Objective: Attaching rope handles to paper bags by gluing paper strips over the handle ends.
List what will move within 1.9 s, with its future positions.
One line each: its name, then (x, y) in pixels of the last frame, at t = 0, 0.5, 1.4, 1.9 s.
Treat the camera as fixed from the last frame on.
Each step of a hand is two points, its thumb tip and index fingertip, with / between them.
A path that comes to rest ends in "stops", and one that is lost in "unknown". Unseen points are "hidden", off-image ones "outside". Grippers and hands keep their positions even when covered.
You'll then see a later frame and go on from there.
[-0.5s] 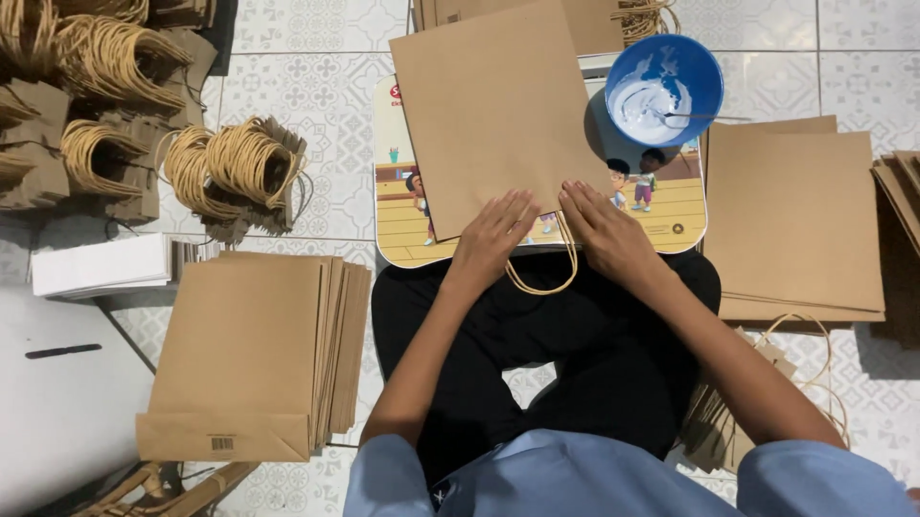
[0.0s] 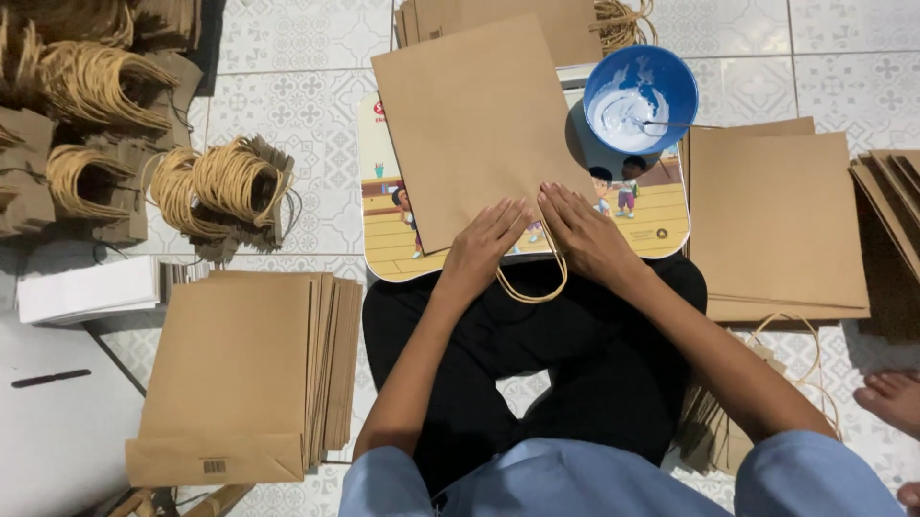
left hand: (507, 236)/(535, 208) (504, 239)/(536, 210) (473, 240)/(485, 215) (477, 243)/(499, 215)
right hand: (562, 230)/(536, 193) (546, 225)/(529, 198) (539, 230)/(525, 206) (533, 247)/(509, 217)

